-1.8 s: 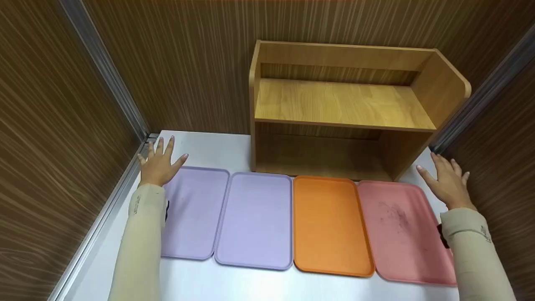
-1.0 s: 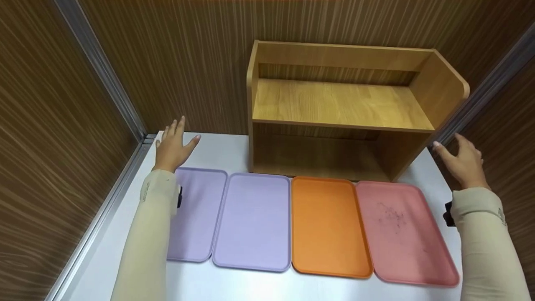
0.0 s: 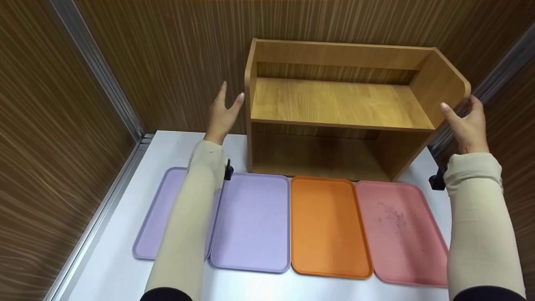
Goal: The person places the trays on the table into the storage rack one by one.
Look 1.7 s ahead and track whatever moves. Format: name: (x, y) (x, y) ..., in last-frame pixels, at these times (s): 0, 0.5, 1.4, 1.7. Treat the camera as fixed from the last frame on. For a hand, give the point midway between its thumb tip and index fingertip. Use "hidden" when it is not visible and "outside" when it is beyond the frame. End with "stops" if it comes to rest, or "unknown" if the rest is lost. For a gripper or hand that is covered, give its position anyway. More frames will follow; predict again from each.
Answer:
left hand: (238, 87) (247, 75) (258, 82) (256, 81)

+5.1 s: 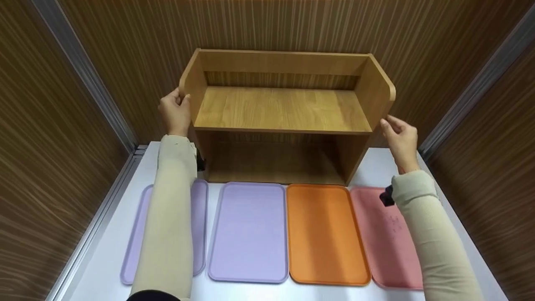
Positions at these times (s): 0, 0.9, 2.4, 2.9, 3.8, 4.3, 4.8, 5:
pink tray: (400, 235) (400, 235) (400, 235) (400, 235) (400, 230) (406, 230) (394, 228) (390, 228)
right hand: (388, 117) (408, 204) (447, 252) (450, 257) (450, 245) (457, 246) unknown

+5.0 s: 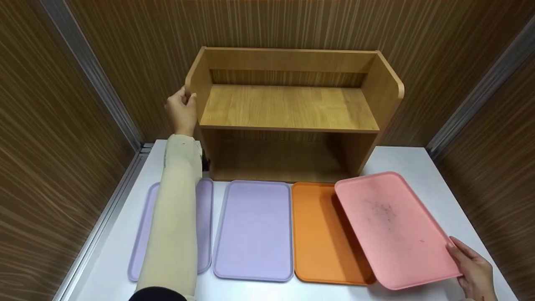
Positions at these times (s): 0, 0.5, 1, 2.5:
pink tray: (396, 227) (376, 230) (351, 228) (306, 200)
right hand: (449, 239) (431, 235) (406, 222) (367, 186)

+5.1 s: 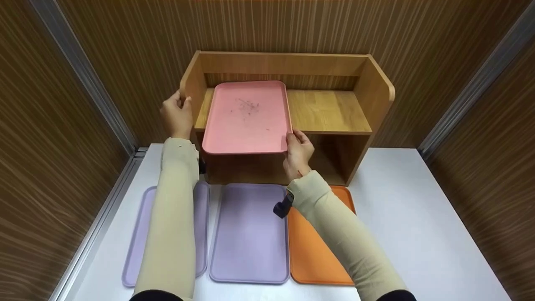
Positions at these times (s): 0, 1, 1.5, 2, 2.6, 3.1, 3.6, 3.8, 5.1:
right hand: (294, 129) (283, 129) (296, 134) (315, 164) (341, 205) (360, 222) (366, 227) (366, 228) (365, 235)

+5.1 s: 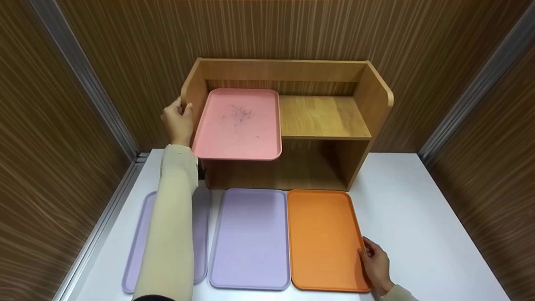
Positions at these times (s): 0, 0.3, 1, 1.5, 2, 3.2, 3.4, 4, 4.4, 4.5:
orange tray: (326, 239) (326, 239) (328, 238) (331, 235) (335, 233) (353, 205) (355, 188) (345, 154) (334, 136) (333, 132)
right hand: (366, 241) (367, 242) (368, 237) (370, 228) (375, 224) (404, 195) (408, 181) (391, 149) (379, 132) (377, 129)

